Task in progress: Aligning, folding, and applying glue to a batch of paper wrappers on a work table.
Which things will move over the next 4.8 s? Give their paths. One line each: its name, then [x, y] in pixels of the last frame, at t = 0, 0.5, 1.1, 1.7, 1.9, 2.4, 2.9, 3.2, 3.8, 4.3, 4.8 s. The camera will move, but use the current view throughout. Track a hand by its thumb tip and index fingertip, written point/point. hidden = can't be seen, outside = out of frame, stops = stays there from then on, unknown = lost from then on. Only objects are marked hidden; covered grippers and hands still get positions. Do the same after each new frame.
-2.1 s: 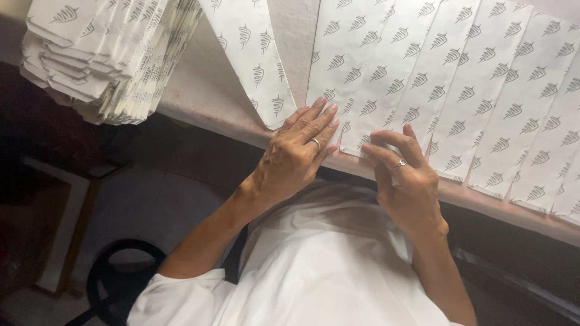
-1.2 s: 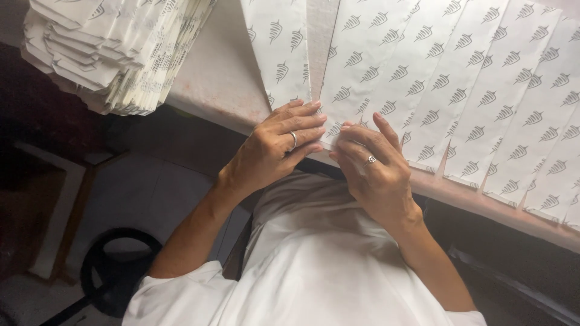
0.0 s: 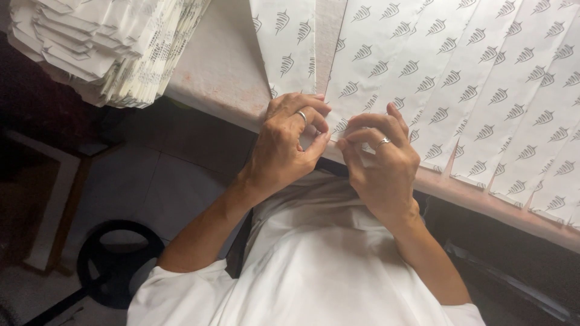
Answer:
white printed paper wrapper: [288, 36] [287, 28] [298, 30] [312, 28] [316, 30] [319, 28] [319, 31] [321, 32] [324, 26] [321, 30] [321, 30]
left hand: [331, 133]/[326, 134] [308, 102]/[309, 83] [293, 100]/[297, 68] [290, 103]/[316, 90] [283, 102]/[315, 93] [281, 136]/[282, 124] [283, 127]/[284, 125] [287, 127]/[286, 125] [270, 104]/[280, 106] outside [243, 68]/[245, 59]
right hand: [343, 140]/[346, 141] [349, 139]/[343, 133] [359, 142]/[333, 129] [360, 144]/[335, 126] [361, 145]/[334, 127] [296, 136]/[290, 126] [299, 130]/[293, 129] [300, 129]/[296, 130] [302, 127]/[298, 128] [306, 125]/[303, 139] [306, 127]/[300, 129]

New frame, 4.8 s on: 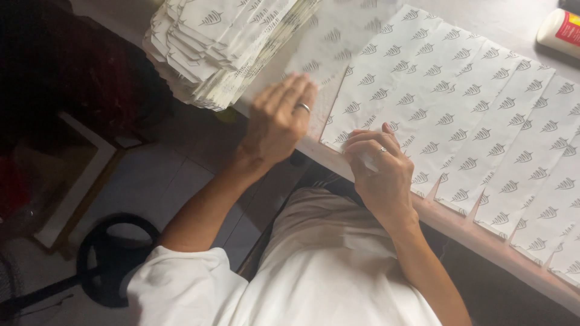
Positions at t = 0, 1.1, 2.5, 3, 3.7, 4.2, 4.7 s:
white glue bottle with red tip: [562, 33] hidden hidden outside outside outside outside
white printed paper wrapper: [333, 38] [320, 54] outside stops
left hand: [308, 92]/[312, 86] [294, 126]/[296, 118] [441, 135]/[468, 146] outside outside outside outside
right hand: [350, 149]/[345, 150] [302, 130]/[301, 127] unknown

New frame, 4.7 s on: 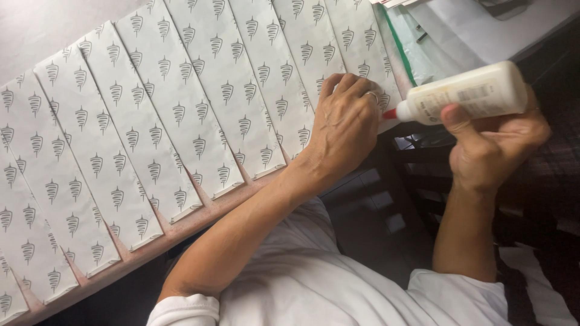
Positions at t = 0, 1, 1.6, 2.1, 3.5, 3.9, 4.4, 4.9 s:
white glue bottle with red tip: [462, 94] [505, 101] [408, 109] [430, 111] [350, 134] [392, 123] [375, 121] [349, 130]
left hand: [365, 110]/[368, 116] [342, 103]/[355, 98] [348, 144]/[330, 127] [328, 131]/[322, 138] [307, 163]/[295, 148] [292, 148]/[288, 157] [284, 149]/[290, 153] [248, 165]/[244, 184]
right hand: [447, 106]/[485, 88] [494, 103]/[552, 88] [396, 123]/[443, 96] [415, 123]/[447, 108] [339, 149]/[369, 133] [379, 136]/[416, 124] [369, 134]/[415, 114] [343, 143]/[370, 132]

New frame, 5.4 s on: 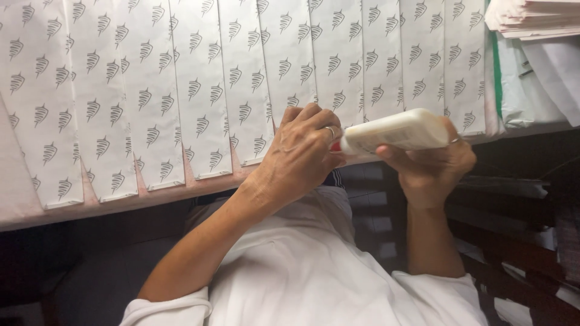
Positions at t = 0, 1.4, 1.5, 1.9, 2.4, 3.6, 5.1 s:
white glue bottle with red tip: [394, 133] [377, 131] [365, 132] [381, 129] [365, 132] [392, 125] [346, 127]
left hand: [345, 159]/[332, 147] [294, 154]/[284, 159] [298, 160]/[285, 156] [292, 141]/[285, 154] [286, 134]/[285, 153] [242, 135]/[243, 146] [229, 148]/[234, 163]
right hand: [383, 144]/[414, 138] [366, 142]/[400, 147] [354, 146]/[396, 139] [374, 144]/[421, 129] [358, 148]/[403, 121] [410, 141]/[437, 126] [344, 139]/[386, 117]

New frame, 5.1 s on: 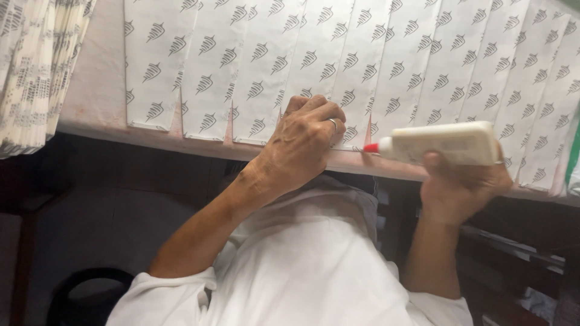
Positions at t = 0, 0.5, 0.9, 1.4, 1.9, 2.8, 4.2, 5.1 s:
white glue bottle with red tip: [439, 144] [383, 133] [340, 130] [370, 139] [397, 140] [298, 121] [256, 112] [250, 114]
left hand: [329, 128]/[329, 143] [292, 135]/[279, 146] [290, 151]/[281, 148] [290, 132]/[281, 142] [276, 128]/[282, 130] [245, 153]/[232, 142] [202, 148]/[190, 136] [195, 128]/[188, 131]
right hand: [433, 154]/[485, 147] [373, 144]/[413, 128] [329, 141]/[364, 125] [365, 151]/[413, 131] [389, 148]/[427, 144] [288, 134]/[320, 118] [249, 125]/[282, 114] [240, 125]/[269, 109]

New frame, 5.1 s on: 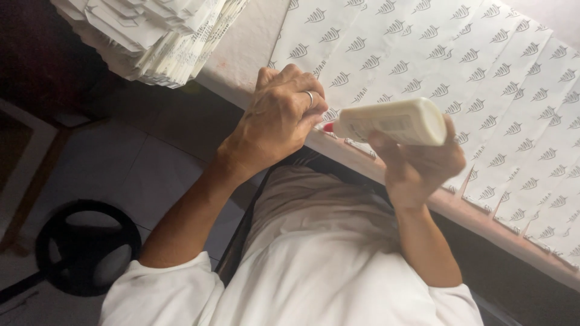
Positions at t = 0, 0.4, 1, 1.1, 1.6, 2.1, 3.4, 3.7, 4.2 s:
white glue bottle with red tip: [390, 123] [404, 129] [343, 87] [332, 82] [335, 81] [304, 72] outside outside outside
left hand: [323, 116]/[317, 116] [317, 108]/[315, 117] [274, 90]/[272, 83] [268, 92]/[272, 83] [271, 94]/[272, 82] [263, 82]/[271, 82] [300, 102]/[299, 106] [446, 155]/[427, 162] outside
right hand: [377, 130]/[410, 125] [394, 137]/[425, 135] [339, 96]/[371, 88] [329, 91]/[361, 81] [336, 92]/[368, 77] [306, 89]/[340, 76] outside outside outside

